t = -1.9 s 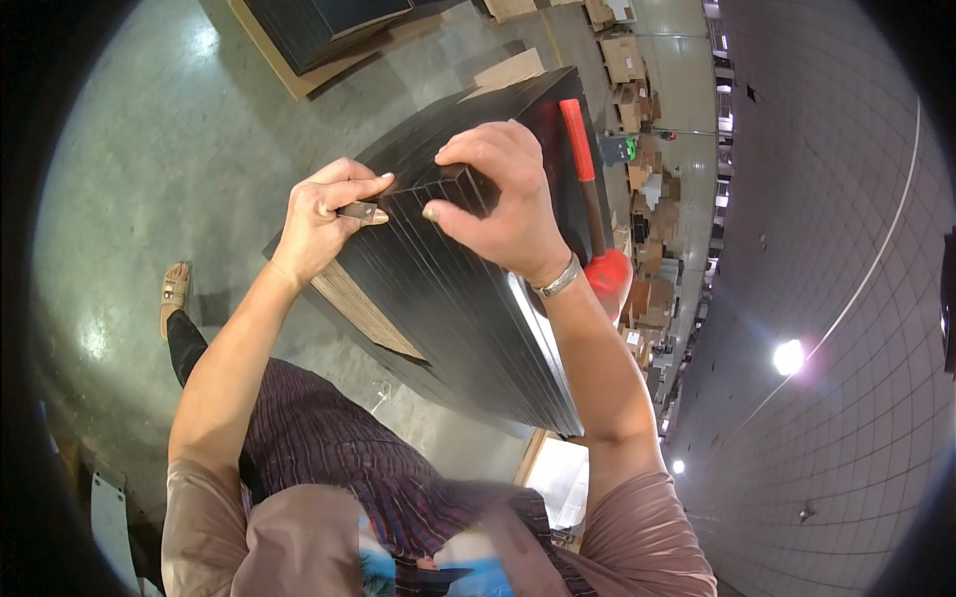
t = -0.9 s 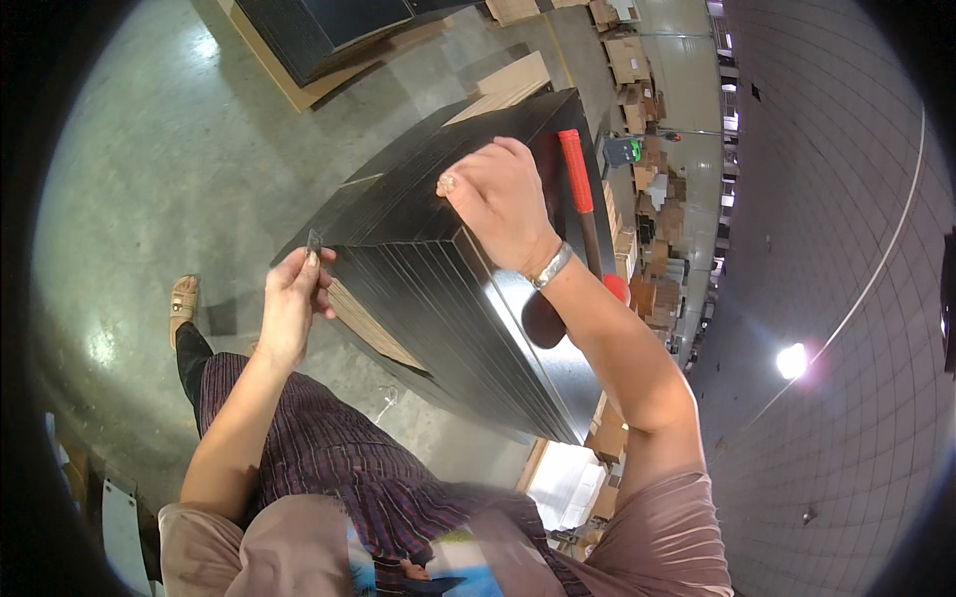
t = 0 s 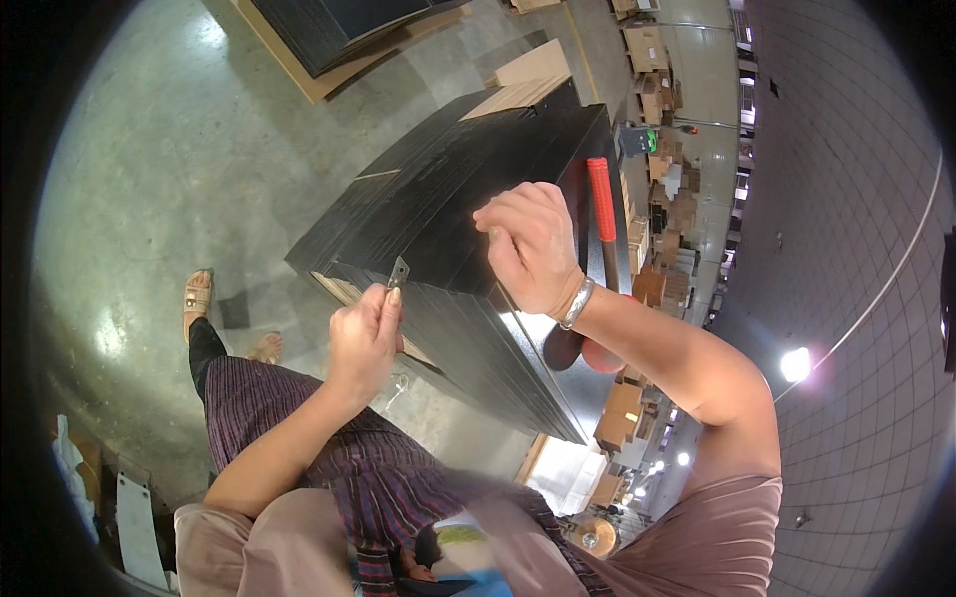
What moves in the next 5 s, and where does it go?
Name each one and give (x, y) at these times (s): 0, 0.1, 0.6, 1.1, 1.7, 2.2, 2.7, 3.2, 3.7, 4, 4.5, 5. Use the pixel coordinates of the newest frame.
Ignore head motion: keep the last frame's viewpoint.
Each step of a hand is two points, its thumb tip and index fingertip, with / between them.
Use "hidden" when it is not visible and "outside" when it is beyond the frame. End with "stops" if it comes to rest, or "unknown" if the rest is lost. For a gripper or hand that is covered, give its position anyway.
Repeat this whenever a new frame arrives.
small metal scraper blade: (396, 278) (374, 270) (381, 268) (356, 268) (346, 283) (351, 274) (332, 266) (387, 269) (394, 277) (387, 272) (400, 281) (382, 272)
left hand: (390, 285)/(389, 316) (377, 279)/(375, 309) (377, 278)/(378, 306) (355, 279)/(358, 309) (345, 293)/(349, 320) (350, 284)/(352, 313) (331, 276)/(342, 299) (387, 280)/(385, 304) (377, 283)/(373, 307) (386, 286)/(384, 310) (390, 298)/(389, 313) (374, 286)/(374, 303)
right hand: (490, 235)/(490, 234) (489, 235)/(490, 235) (490, 234)/(487, 231) (414, 301)/(428, 289) (400, 296)/(409, 288) (393, 297)/(403, 292) (406, 245)/(421, 241) (490, 186)/(494, 211) (487, 192)/(500, 213) stops

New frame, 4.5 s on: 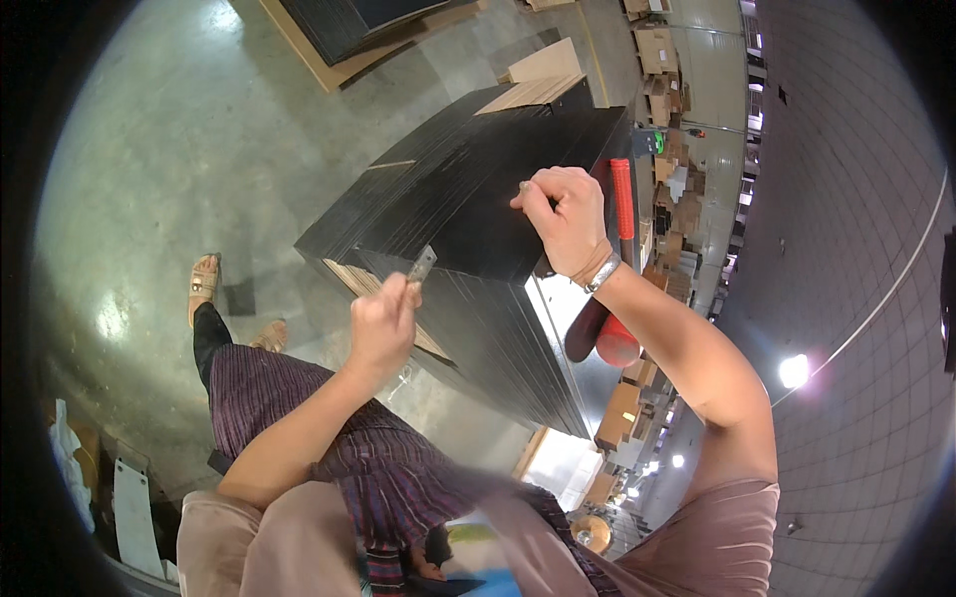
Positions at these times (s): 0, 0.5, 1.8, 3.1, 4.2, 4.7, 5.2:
small metal scraper blade: (421, 269) (402, 259) (428, 268) (475, 260) (452, 264) (481, 260) (486, 257)
left hand: (411, 285)/(408, 300) (395, 273)/(393, 290) (421, 286)/(416, 307) (492, 289)/(478, 267) (440, 279)/(441, 299) (507, 307)/(483, 258) (501, 285)/(485, 264)
right hand: (526, 183)/(526, 199) (522, 187)/(530, 204) (519, 193)/(532, 210) (514, 183)/(525, 205) (516, 188)/(526, 211) (510, 185)/(524, 209) (505, 178)/(526, 207)

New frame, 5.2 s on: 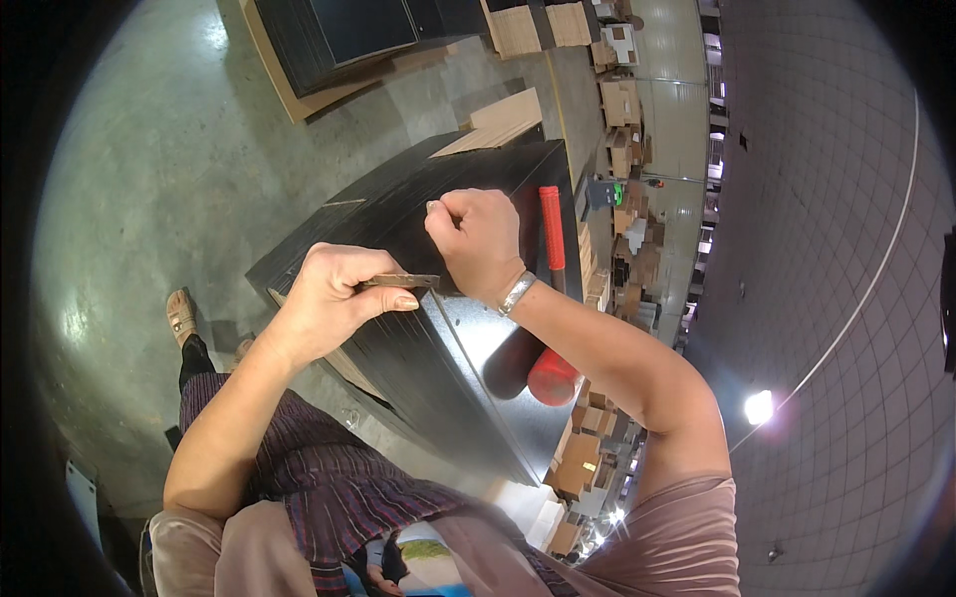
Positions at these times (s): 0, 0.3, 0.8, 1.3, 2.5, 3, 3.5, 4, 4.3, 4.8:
small metal scraper blade: (402, 281) (378, 226) (383, 282) (352, 267) (357, 283) (339, 279) (328, 278) (328, 278) (316, 277) (373, 305)
left hand: (415, 310)/(402, 289) (363, 235)/(378, 259) (380, 306)/(383, 314) (343, 277)/(346, 305) (350, 297)/(349, 324) (336, 297)/(338, 319) (326, 288)/(324, 315) (320, 286)/(317, 310) (308, 287)/(305, 311) (371, 334)/(371, 345)

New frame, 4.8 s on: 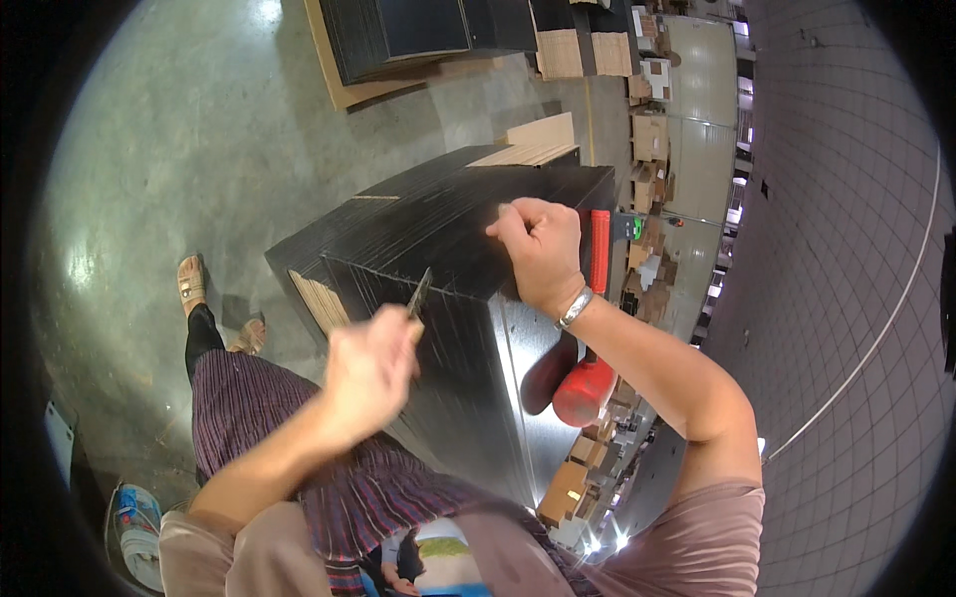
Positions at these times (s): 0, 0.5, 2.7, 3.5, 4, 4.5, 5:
small metal scraper blade: (418, 296) (417, 271) (310, 246) (348, 269) (317, 252) (315, 257) (331, 257)
left hand: (413, 325)/(409, 336) (404, 291)/(397, 302) (322, 245)/(315, 264) (328, 265)/(326, 292) (319, 262)/(314, 286) (320, 265)/(316, 290) (328, 265)/(323, 288)
right hand: (503, 208)/(509, 235) (502, 204)/(509, 232) (503, 216)/(517, 242) (517, 230)/(508, 242) (515, 231)/(507, 243) (513, 228)/(510, 242) (516, 217)/(510, 237)

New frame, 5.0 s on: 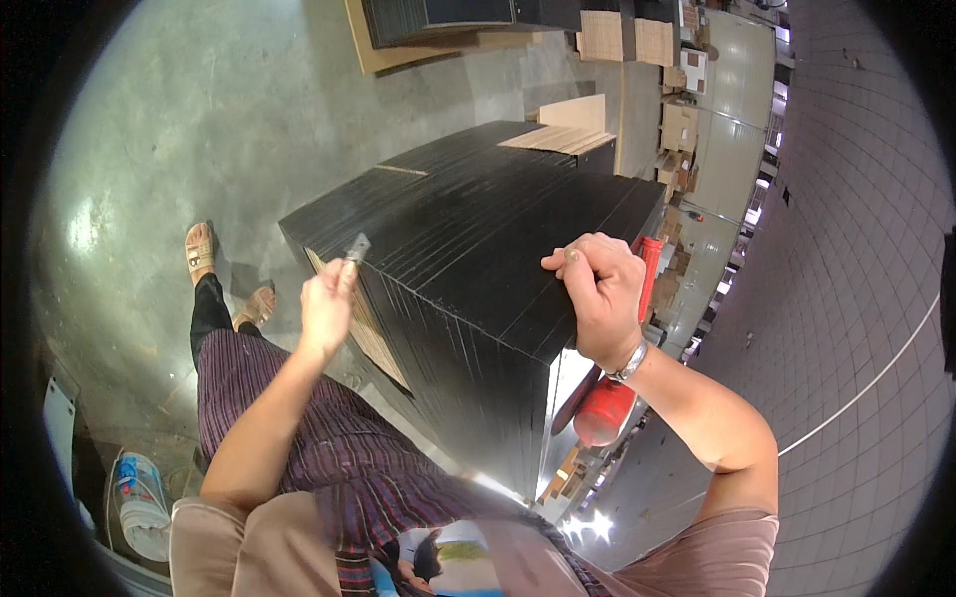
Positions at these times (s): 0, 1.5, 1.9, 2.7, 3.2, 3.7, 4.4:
small metal scraper blade: (356, 254) (357, 254) (371, 265) (447, 298) (370, 257) (360, 255) (331, 251)
left hand: (352, 263)/(345, 286) (360, 266)/(350, 286) (367, 272)/(356, 293) (438, 316)/(417, 335) (381, 271)/(368, 297) (364, 267)/(348, 293) (332, 262)/(327, 286)

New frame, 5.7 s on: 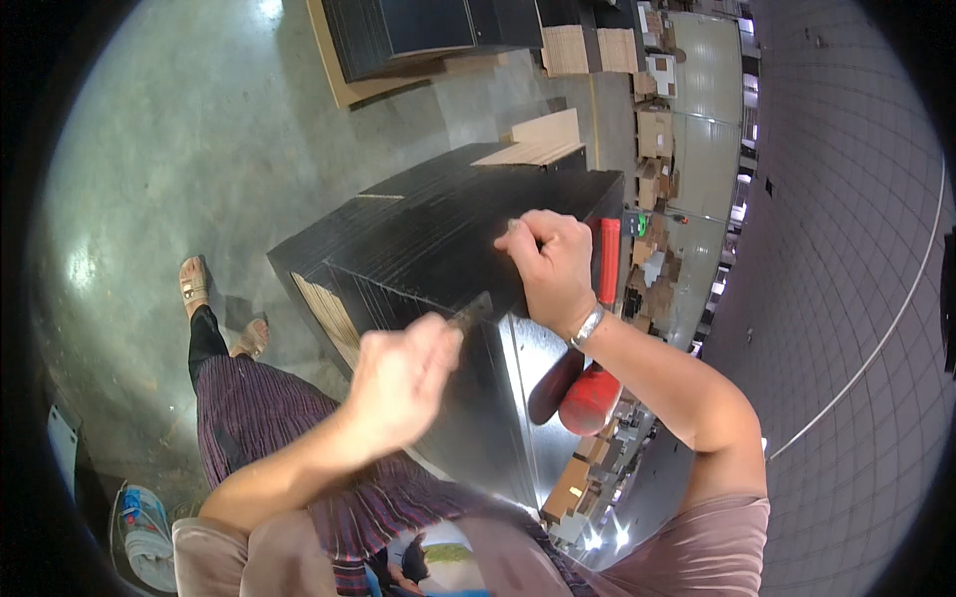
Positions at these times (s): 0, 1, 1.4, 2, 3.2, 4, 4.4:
small metal scraper blade: (469, 316) (474, 325) (459, 300) (392, 273) (378, 263) (436, 286) (439, 289)
left hand: (435, 319)/(425, 352) (460, 332)/(436, 364) (449, 311)/(435, 352) (384, 277)/(372, 315) (370, 268)/(365, 312) (423, 294)/(408, 330) (429, 305)/(415, 340)
right hand: (512, 226)/(523, 253) (509, 221)/(516, 249) (510, 221)/(517, 250) (508, 222)/(517, 252) (469, 317)/(473, 302) (524, 230)/(510, 254) (525, 231)/(512, 256)

